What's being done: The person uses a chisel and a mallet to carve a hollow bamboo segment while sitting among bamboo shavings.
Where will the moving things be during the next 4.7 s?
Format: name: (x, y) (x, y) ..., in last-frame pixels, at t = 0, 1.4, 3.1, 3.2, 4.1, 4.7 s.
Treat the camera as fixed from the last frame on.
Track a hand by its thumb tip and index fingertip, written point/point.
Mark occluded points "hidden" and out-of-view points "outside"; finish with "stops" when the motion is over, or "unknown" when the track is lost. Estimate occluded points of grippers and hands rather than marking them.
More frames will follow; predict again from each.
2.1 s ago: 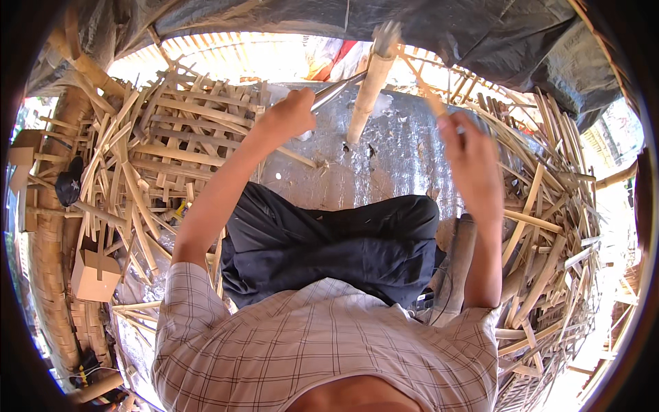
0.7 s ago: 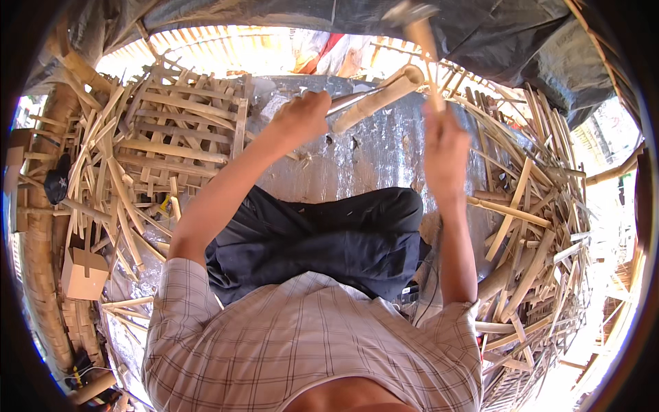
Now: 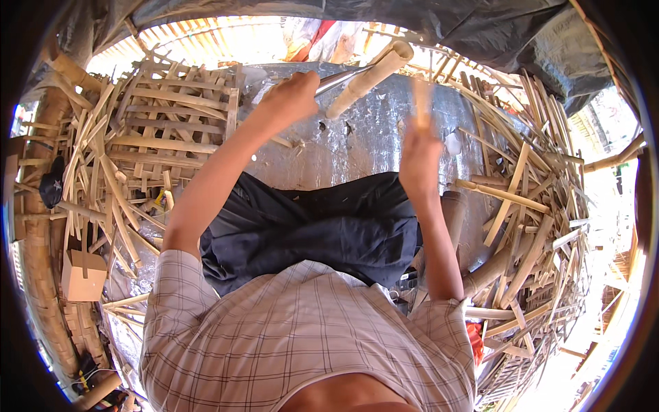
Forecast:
wooden-handled hammer: (421, 101) (394, 98) (386, 95) (374, 93) (373, 96) (395, 73)
right hand: (410, 121)/(415, 126) (403, 116)/(405, 126) (382, 120)/(388, 126) (383, 120)/(389, 126) (382, 117)/(387, 124) (389, 107)/(397, 116)

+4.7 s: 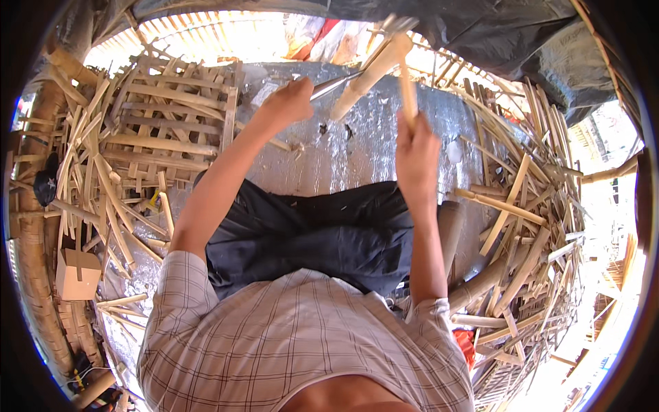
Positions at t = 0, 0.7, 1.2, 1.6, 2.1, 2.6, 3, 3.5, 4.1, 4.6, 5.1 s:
hollow bamboo segment: (369, 79) (381, 86) (381, 83) (374, 75) (367, 70) (358, 66) (361, 65) (362, 69) (377, 69) (369, 64) (358, 63)
steel chisel with tubular handle: (325, 88) (335, 93) (331, 91) (328, 83) (323, 82) (314, 78) (320, 77) (323, 80) (341, 76) (331, 74) (319, 73)
wooden-handled hammer: (407, 82) (373, 107) (372, 100) (380, 106) (381, 99) (405, 90) (371, 85) (384, 50) (390, 92) (375, 83) (374, 80)
left hand: (301, 103)/(300, 93) (312, 104)/(312, 94) (308, 104)/(308, 93) (307, 99)/(304, 87) (303, 98)/(301, 86) (294, 94)/(291, 82) (297, 94)/(295, 83) (299, 96)/(296, 85) (314, 96)/(311, 85) (312, 88)/(308, 79) (299, 92)/(294, 86)
right hand: (398, 117)/(406, 127) (382, 127)/(389, 132) (379, 129)/(385, 136) (378, 132)/(385, 142) (385, 127)/(390, 135) (398, 117)/(403, 125) (374, 113)/(381, 116) (380, 90)/(389, 97) (379, 106)/(382, 115) (380, 106)/(388, 108) (382, 100)/(389, 105)

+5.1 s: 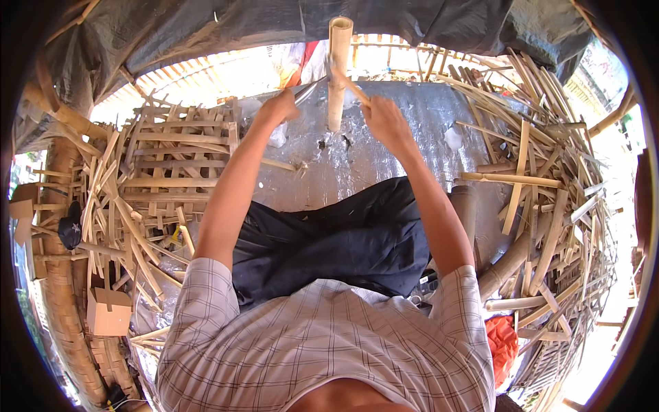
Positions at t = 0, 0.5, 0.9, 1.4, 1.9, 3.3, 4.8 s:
hollow bamboo segment: (338, 76) (341, 77) (343, 80) (344, 79) (346, 81) (340, 79) (382, 132)
steel chisel with tubular handle: (305, 94) (309, 92) (309, 96) (313, 89) (314, 90) (306, 99) (355, 170)
wooden-handled hammer: (352, 88) (363, 50) (347, 47) (367, 48) (366, 85) (348, 115) (386, 170)
left hand: (291, 115)/(286, 111) (294, 113)/(289, 109) (294, 115)/(289, 107) (297, 109)/(293, 106) (299, 108)/(295, 106) (294, 114)/(289, 114) (348, 187)/(346, 177)
right hand: (364, 104)/(372, 108) (364, 77)/(372, 78) (353, 79)/(362, 77) (361, 83)/(368, 86) (366, 93)/(371, 100) (354, 133)/(359, 140) (380, 173)/(387, 177)

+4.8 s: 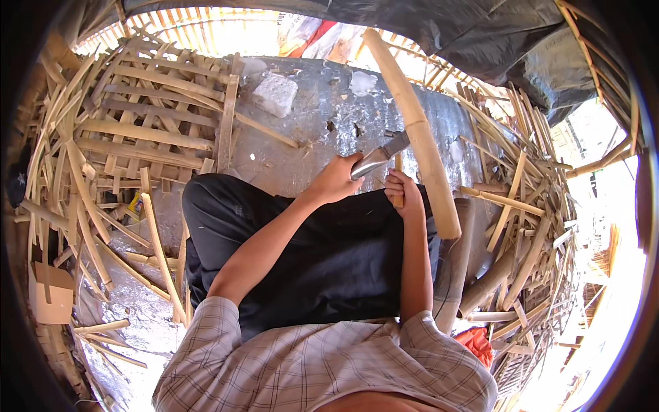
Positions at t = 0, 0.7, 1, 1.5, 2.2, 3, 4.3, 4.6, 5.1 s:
hollow bamboo segment: (415, 126) (342, 77) (345, 75) (353, 67) (365, 65) (358, 53) (367, 71) (365, 70) (350, 67)
steel chisel with tubular handle: (375, 160) (324, 131) (314, 128) (333, 119) (341, 101) (349, 119) (358, 141) (356, 142) (349, 139)
wooden-handled hammer: (398, 167) (395, 160) (395, 161) (390, 162) (390, 163) (387, 161) (460, 66) (396, 116) (405, 105)
left hand: (363, 177)/(362, 166) (334, 132)/(333, 138) (325, 135)/(326, 141) (344, 119)/(338, 129) (355, 92)/(343, 99) (364, 109)/(354, 114) (375, 153)/(372, 149) (373, 151)/(369, 147) (370, 147)/(365, 145)
right hand: (391, 169)/(397, 175) (389, 170)/(395, 176) (387, 170)/(393, 175) (381, 172)/(386, 176) (379, 171)/(385, 176) (378, 171)/(384, 175) (432, 114)/(433, 126) (406, 147)/(416, 158) (410, 139)/(415, 149)

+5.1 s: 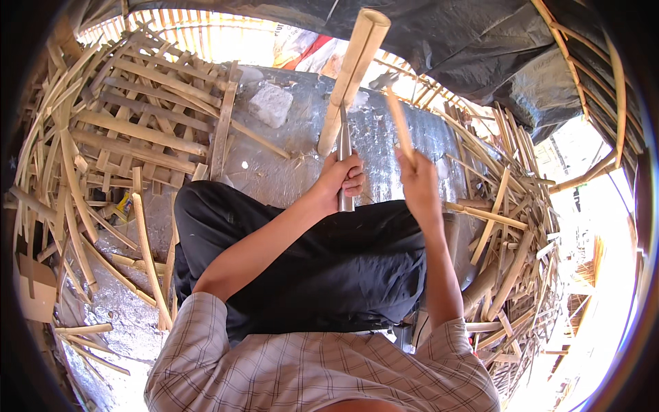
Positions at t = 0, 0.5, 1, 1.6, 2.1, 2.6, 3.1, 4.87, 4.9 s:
hollow bamboo segment: (349, 82) (346, 82) (380, 106) (381, 115) (367, 94) (365, 101) (369, 101) (431, 100) (435, 100)
steel chisel with tubular handle: (344, 151) (344, 151) (359, 168) (361, 179) (355, 170) (352, 173) (356, 173) (373, 156) (373, 159)
wooden-handled hammer: (398, 122) (393, 123) (396, 136) (400, 155) (391, 164) (368, 164) (399, 160) (395, 206) (395, 206)
left hand: (363, 160)/(359, 158) (363, 160)/(357, 158) (374, 170)/(365, 183) (358, 168)/(375, 186) (354, 157)/(368, 176) (356, 162)/(363, 179) (359, 163)/(365, 181) (387, 174)/(381, 173) (389, 176)/(383, 174)
right hand: (402, 154)/(406, 164) (400, 156)/(405, 168) (394, 169)/(399, 183) (376, 201)/(380, 200) (371, 196)/(375, 198) (370, 198)/(372, 200) (382, 198)/(382, 201) (380, 218)/(379, 228) (381, 218)/(380, 228)

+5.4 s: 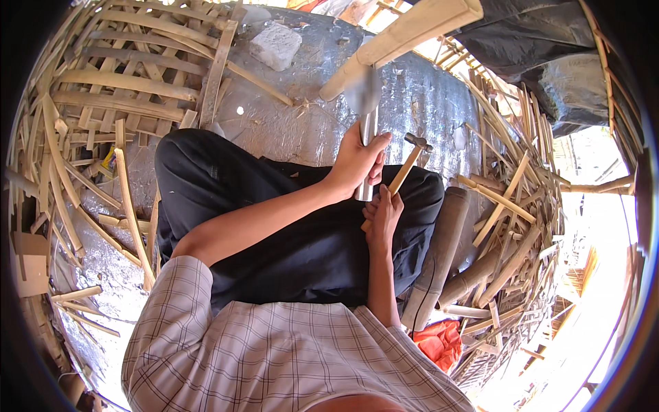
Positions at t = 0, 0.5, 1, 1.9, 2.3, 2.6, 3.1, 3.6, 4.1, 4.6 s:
hollow bamboo segment: (388, 46) (404, 51) (413, 54) (375, 39) (401, 51) (402, 51) (396, 50) (385, 48) (384, 48) (400, 53)
steel chisel with tubular handle: (368, 129) (376, 125) (370, 115) (347, 137) (361, 132) (362, 129) (356, 133) (350, 138) (350, 139) (356, 133)
wooden-handled hammer: (405, 169) (401, 166) (408, 109) (380, 97) (393, 103) (392, 104) (388, 104) (382, 105) (383, 105) (388, 106)
left hand: (391, 135)/(382, 137) (388, 117)/(386, 132) (359, 102)/(365, 116) (391, 314)/(398, 300) (376, 312)/(379, 307) (377, 303)/(385, 306) (378, 318)/(380, 318) (381, 308)/(381, 309) (384, 300)/(380, 302) (388, 301)/(382, 299)
right hand: (383, 183)/(384, 196) (378, 183)/(379, 192) (371, 119)/(374, 132) (339, 136)/(356, 131) (351, 135)/(367, 131) (354, 134)/(368, 130) (348, 137)/(364, 134) (342, 140)/(359, 136) (343, 139)/(359, 138) (349, 137)/(360, 133)

